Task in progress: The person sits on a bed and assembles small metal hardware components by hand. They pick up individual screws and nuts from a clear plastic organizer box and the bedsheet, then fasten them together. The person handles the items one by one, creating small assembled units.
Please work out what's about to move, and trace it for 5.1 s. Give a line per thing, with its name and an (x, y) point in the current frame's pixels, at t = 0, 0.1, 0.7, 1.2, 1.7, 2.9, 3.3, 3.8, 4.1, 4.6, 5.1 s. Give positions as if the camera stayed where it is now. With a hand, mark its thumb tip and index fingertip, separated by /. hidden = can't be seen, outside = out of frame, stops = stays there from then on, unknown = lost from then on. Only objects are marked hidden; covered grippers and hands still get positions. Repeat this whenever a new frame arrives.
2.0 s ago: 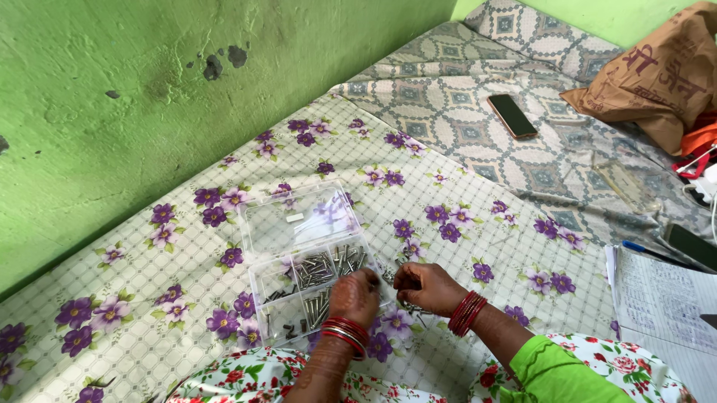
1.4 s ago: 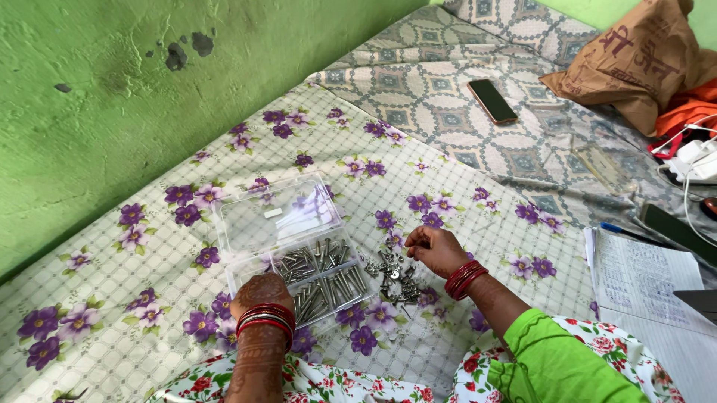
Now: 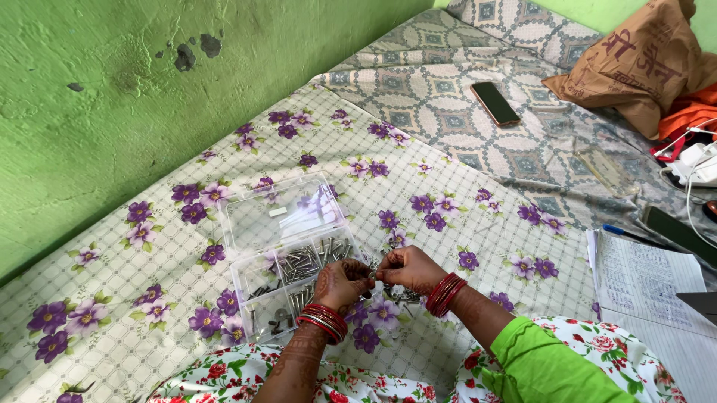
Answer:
small metal screw: (372, 274) (372, 274) (375, 273) (373, 272) (372, 267) (382, 269) (387, 268) (375, 269) (370, 269) (369, 267) (378, 260)
left hand: (372, 281)/(369, 272) (371, 283)/(366, 273) (371, 279)/(371, 265) (373, 275)/(370, 268) (370, 269)/(367, 262) (286, 278)/(286, 281) (279, 280)/(276, 284) (369, 277)/(369, 279) (366, 269)/(370, 276) (366, 268)/(367, 271) (314, 284)/(311, 283)
right hand: (379, 276)/(379, 276) (378, 277)/(378, 276) (378, 274)/(378, 266) (377, 276)/(375, 270) (377, 271)/(377, 267) (388, 270)/(390, 265) (394, 269)/(393, 266) (381, 268)/(381, 261) (376, 268)/(376, 260) (373, 270)/(374, 256) (382, 262)/(381, 249)

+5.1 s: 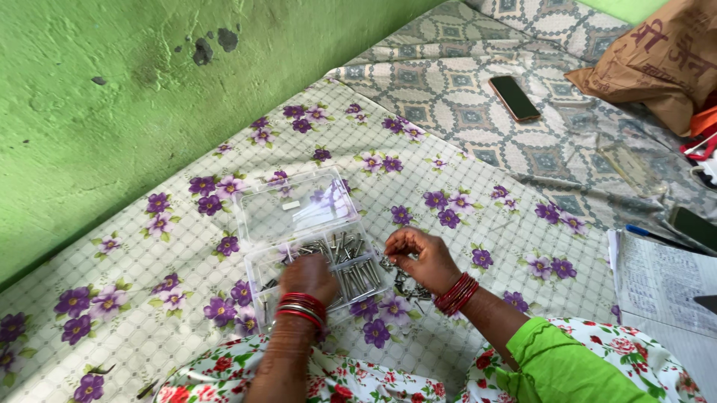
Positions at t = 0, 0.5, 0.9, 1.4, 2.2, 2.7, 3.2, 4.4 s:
small metal screw: hidden hidden hidden hidden (379, 263) (377, 266) (378, 264) (389, 276)
left hand: (324, 278)/(321, 277) (292, 275)/(291, 281) (342, 263)/(338, 264) (349, 262)/(346, 264) (371, 268)/(372, 265) (375, 266)/(374, 271) (375, 261)/(375, 268) (387, 275)/(385, 278)
right hand: (391, 258)/(391, 245) (414, 254)/(411, 253) (413, 265)/(411, 262) (410, 263)/(409, 261) (386, 263)/(390, 255) (382, 265)/(381, 259) (382, 268)/(381, 259) (394, 281)/(393, 271)

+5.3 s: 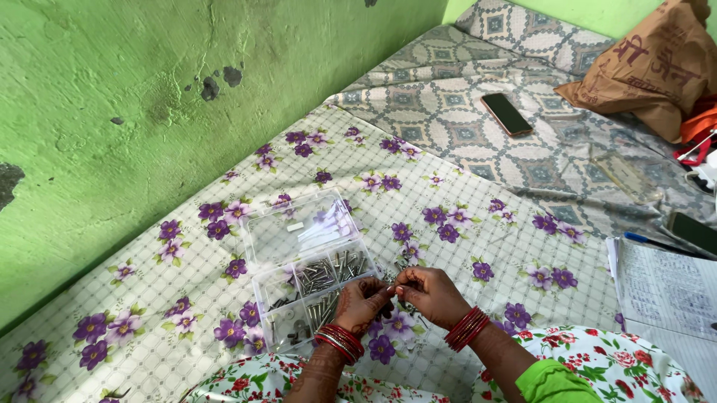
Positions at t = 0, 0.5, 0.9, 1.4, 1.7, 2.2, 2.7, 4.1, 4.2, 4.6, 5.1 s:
small metal screw: (393, 289) (395, 292) (406, 285) (426, 273) hidden hidden hidden hidden hidden hidden hidden
left hand: (394, 290)/(392, 296) (395, 295)/(393, 293) (316, 291)/(314, 294) (297, 299)/(293, 302) (307, 286)/(306, 286) (315, 281)/(310, 281) (329, 280)/(326, 287) (384, 290)/(387, 298) stops
right hand: (397, 291)/(396, 290) (398, 293)/(400, 294) (407, 287)/(410, 285) (426, 274)/(427, 273) (430, 285)/(406, 277) (431, 283)/(415, 274) (420, 289)/(410, 286) (395, 289)/(395, 284) (393, 291)/(394, 288) (393, 300)/(394, 295) (390, 295)/(390, 281)

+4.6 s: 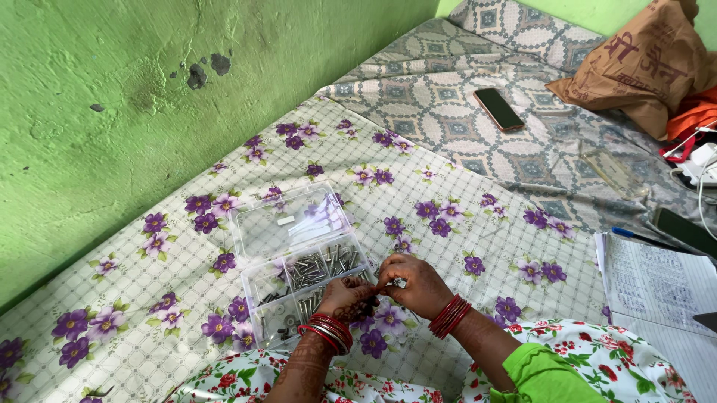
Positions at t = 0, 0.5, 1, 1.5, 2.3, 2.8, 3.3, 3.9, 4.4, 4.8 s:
small metal screw: (378, 289) (379, 286) (379, 288) (380, 289) (377, 293) (394, 261) hidden hidden hidden hidden
left hand: (373, 285)/(373, 289) (375, 285)/(374, 288) (376, 288)/(375, 292) (376, 287)/(376, 294) (374, 292)/(370, 294) (281, 299)/(277, 297) (299, 281)/(297, 279) (312, 275)/(309, 272) (319, 276)/(315, 273) (328, 280)/(324, 277)
right hand: (384, 293)/(385, 288) (381, 288)/(382, 274) (382, 293)/(384, 285) (385, 291)/(384, 287) (384, 291)/(381, 288) (403, 264)/(404, 261) (411, 282)/(396, 280) (409, 285)/(400, 289) (398, 289)/(398, 288) (396, 286)/(396, 289)

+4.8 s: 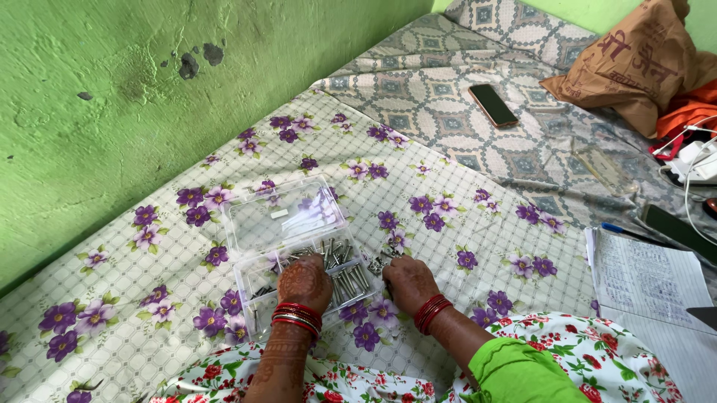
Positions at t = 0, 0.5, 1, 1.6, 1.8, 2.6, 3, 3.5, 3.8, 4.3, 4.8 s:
small metal screw: hidden (382, 268) (369, 274) (369, 275) (367, 273) (366, 274) (398, 270) hidden hidden hidden hidden
left hand: (323, 273)/(318, 271) (349, 273)/(347, 265) (365, 280)/(363, 278) (367, 279)/(363, 281) (365, 269)/(367, 285) (362, 277)/(360, 277) (295, 283)/(294, 284) (299, 281)/(301, 281) (332, 284)/(339, 278) stops
right hand: (391, 280)/(391, 283) (387, 273)/(385, 268) (377, 275)/(374, 266) (376, 273)/(376, 263) (371, 275)/(372, 266) (371, 276)/(370, 264) (405, 273)/(402, 272) (428, 262)/(413, 255) (412, 281)/(380, 273) (423, 265)/(409, 263) (412, 300)/(400, 302)

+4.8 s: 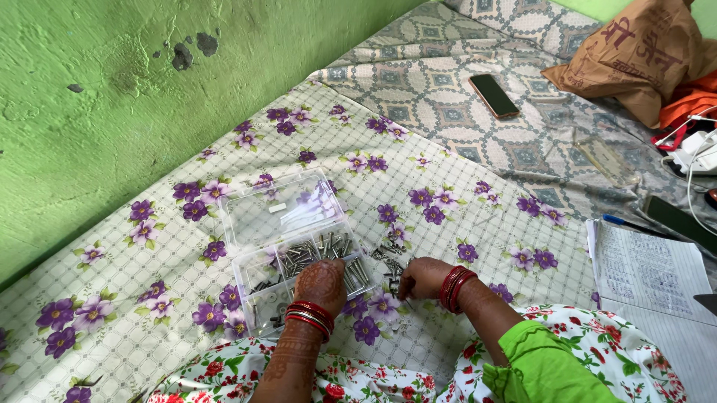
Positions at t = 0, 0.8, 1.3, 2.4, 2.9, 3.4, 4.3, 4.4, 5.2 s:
small metal screw: hidden hidden hidden hidden hidden hidden (385, 258) (379, 260) (372, 270)
left hand: (333, 279)/(339, 274) (333, 281)/(338, 275) (336, 274)/(341, 270) (336, 274)/(341, 271) (337, 274)/(342, 271) (342, 275)/(345, 274) (356, 275)/(359, 266) (360, 276)/(361, 267) (372, 277)/(365, 269)
right hand: (411, 295)/(399, 297) (422, 287)/(407, 295) (429, 251)/(427, 249) (423, 260)/(417, 259) (412, 265)/(406, 263) (411, 264)/(407, 263) (390, 256)/(388, 251) (386, 259)/(381, 252) (376, 270)/(378, 258)

